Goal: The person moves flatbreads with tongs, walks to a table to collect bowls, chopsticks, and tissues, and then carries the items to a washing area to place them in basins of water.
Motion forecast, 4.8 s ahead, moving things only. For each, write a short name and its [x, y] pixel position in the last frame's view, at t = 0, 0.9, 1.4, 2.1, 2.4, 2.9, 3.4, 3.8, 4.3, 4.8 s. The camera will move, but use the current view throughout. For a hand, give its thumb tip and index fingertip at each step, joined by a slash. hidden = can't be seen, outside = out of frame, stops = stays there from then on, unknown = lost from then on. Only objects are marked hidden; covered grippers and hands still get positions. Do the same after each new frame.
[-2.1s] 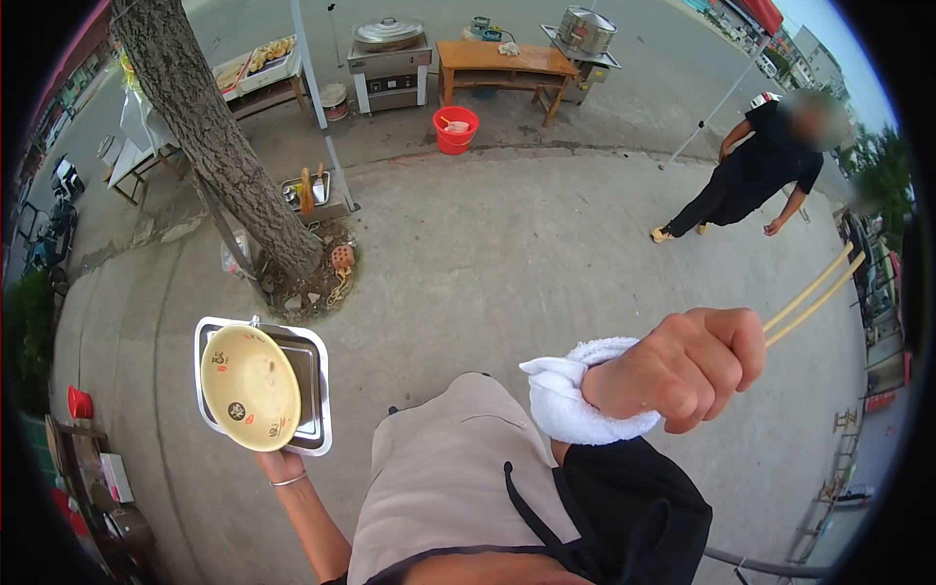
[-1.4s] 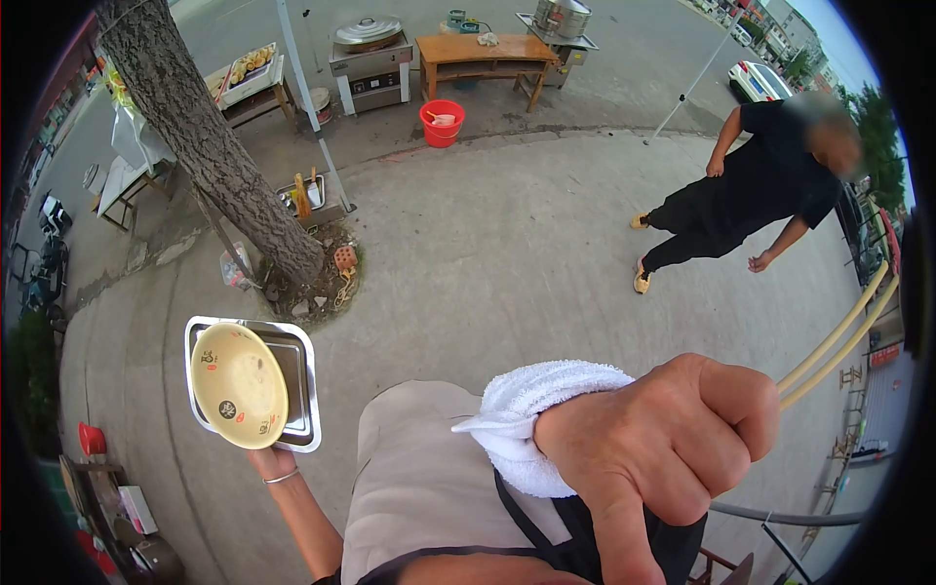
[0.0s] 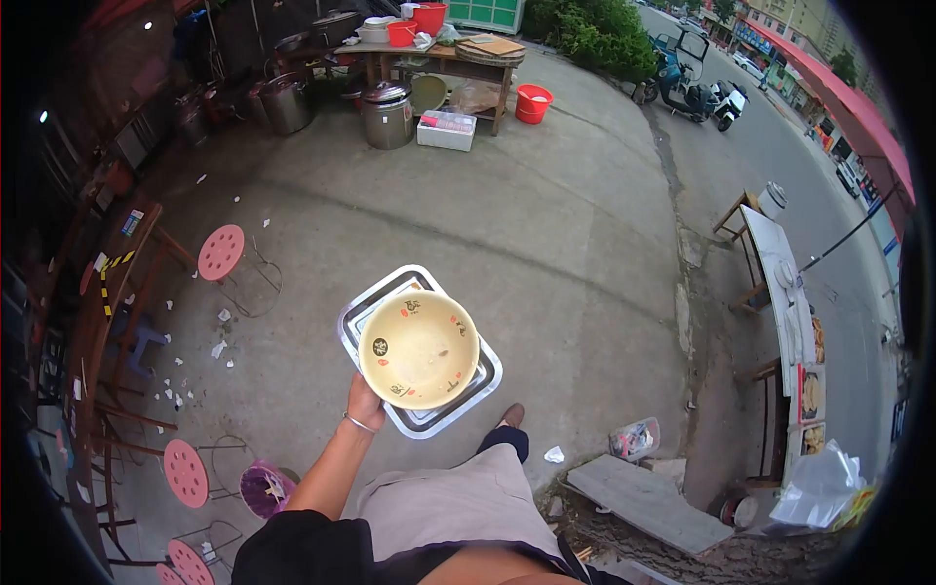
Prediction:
yellow patterned bowl: [418, 348] [528, 125] [548, 81] [550, 45] [547, 36] [536, 24] [521, 10] [507, 4] outside outside
rectangular metal tray: [420, 352] [537, 118] [556, 77] [553, 40] [552, 33] [537, 21] [523, 7] [508, 1] outside outside
pair of wooden chopsticks: [584, 554] [657, 255] [647, 136] [632, 96] [627, 85] [584, 40] [579, 33] outside outside outside
left hand: [383, 360]/[393, 350] [533, 95]/[533, 98] [556, 59]/[554, 62] [551, 28]/[551, 29] [552, 22]/[550, 24] [538, 13]/[537, 14] outside/[523, 1] outside outside outside
right hand: [566, 540]/[564, 540] [649, 257]/[646, 256] [644, 141]/[643, 141] [633, 111]/[632, 113] [624, 87]/[623, 90] [583, 42]/[582, 44] [576, 35]/[575, 37] outside outside outside

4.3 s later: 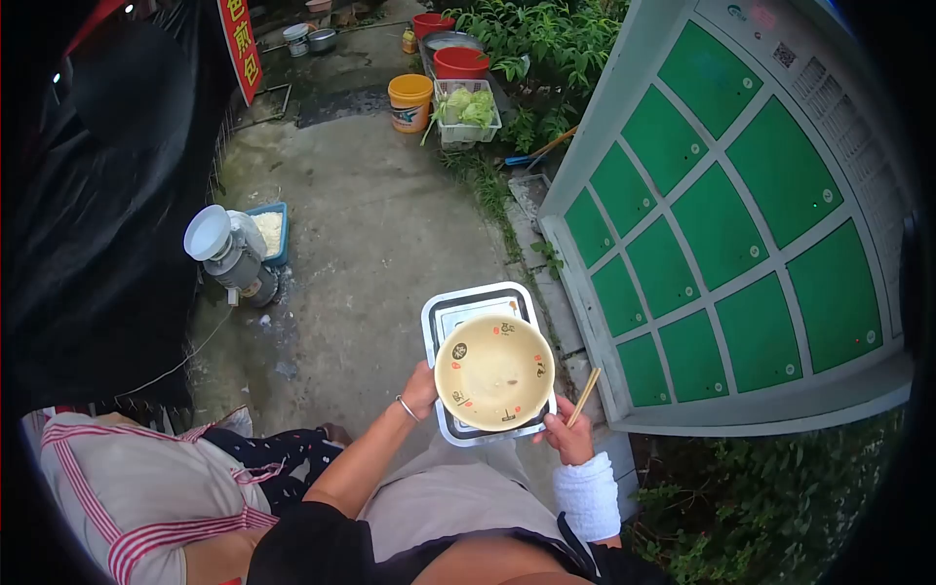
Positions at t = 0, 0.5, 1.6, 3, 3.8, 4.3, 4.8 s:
yellow patterned bowl: [494, 371] [309, 220] [375, 55] [449, 50] stops
rectangular metal tray: [488, 364] [300, 200] [370, 44] [430, 52] [430, 52] [430, 52] hidden
pair of wooden chopsticks: [582, 398] [347, 154] [386, 31] [409, 49] hidden hidden hidden
left hand: [449, 357]/[458, 357] [295, 179]/[304, 181] [289, 101]/[293, 110] [340, 35]/[339, 38] [344, 39]/[342, 41] [379, 37]/[379, 40] [386, 57]/[386, 58]
right hand: [541, 415]/[539, 393] [359, 159]/[354, 162] [375, 34]/[377, 36] [404, 49]/[403, 51] [374, 48]/[374, 51] [306, 75]/[307, 77] [291, 94]/[293, 95]

